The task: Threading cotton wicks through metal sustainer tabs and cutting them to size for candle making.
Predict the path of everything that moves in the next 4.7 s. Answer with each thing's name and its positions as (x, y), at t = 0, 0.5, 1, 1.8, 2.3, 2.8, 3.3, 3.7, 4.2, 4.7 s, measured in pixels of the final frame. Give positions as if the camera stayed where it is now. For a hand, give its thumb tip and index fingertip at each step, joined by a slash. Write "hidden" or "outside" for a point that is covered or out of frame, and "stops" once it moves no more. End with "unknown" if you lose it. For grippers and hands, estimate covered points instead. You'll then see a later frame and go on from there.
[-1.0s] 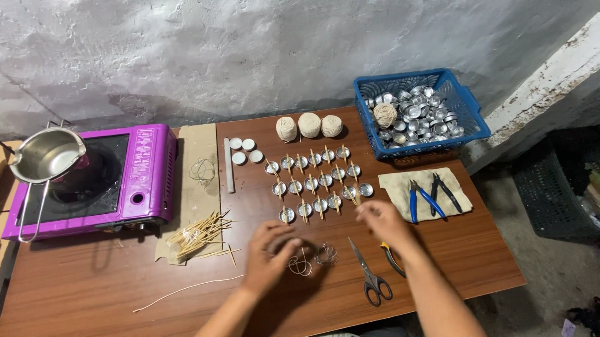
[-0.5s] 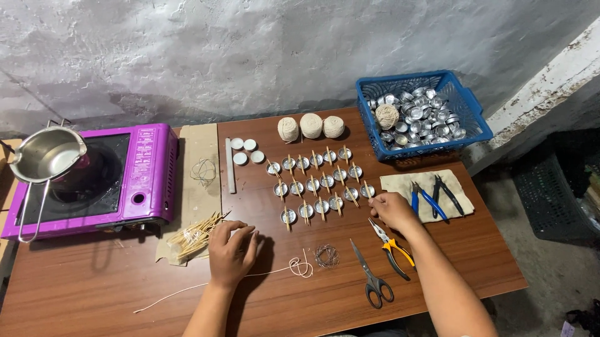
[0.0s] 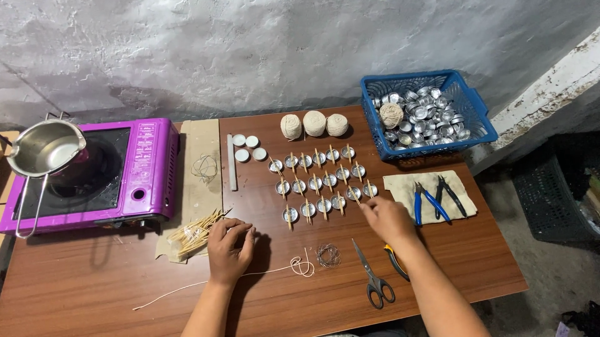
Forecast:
white cotton wick string: (255, 273) (255, 273) (255, 273) (249, 292) (258, 273) (238, 284) (241, 289) (244, 292) (251, 289) (245, 278)
left hand: (252, 228)/(249, 228) (253, 229)/(250, 228) (258, 231)/(255, 229) (295, 282)/(293, 282) (235, 261)/(237, 261) (201, 263)/(203, 268) (224, 281)/(222, 286) (302, 309)/(306, 284) (304, 303)/(305, 306) (273, 280)/(276, 279)
right hand: (363, 209)/(365, 210) (353, 206)/(363, 219) (351, 226)/(354, 219) (307, 281)/(306, 282) (322, 291)/(317, 295) (321, 302)/(319, 306) (322, 305)/(317, 301) (320, 307)/(315, 305) (321, 304)/(320, 301) (380, 231)/(379, 225)

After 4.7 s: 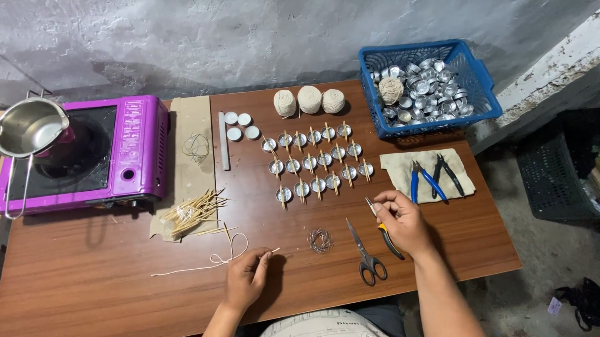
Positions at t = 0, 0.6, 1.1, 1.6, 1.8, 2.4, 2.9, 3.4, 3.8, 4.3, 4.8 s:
small aluminium tealight cup: hidden hidden hidden hidden hidden hidden hidden hidden (430, 76) (435, 73) (367, 168)
left hand: (268, 256)/(271, 255) (274, 256)/(274, 256) stops
right hand: (376, 209)/(374, 202) (371, 209)/(369, 205) (319, 258)/(311, 231) (325, 252)/(320, 229) (382, 175)/(386, 164) (424, 88)/(428, 76) (425, 86)/(424, 82) (427, 85)/(425, 82) (433, 80)/(431, 74) (433, 77)/(436, 70) (368, 172)/(359, 171)

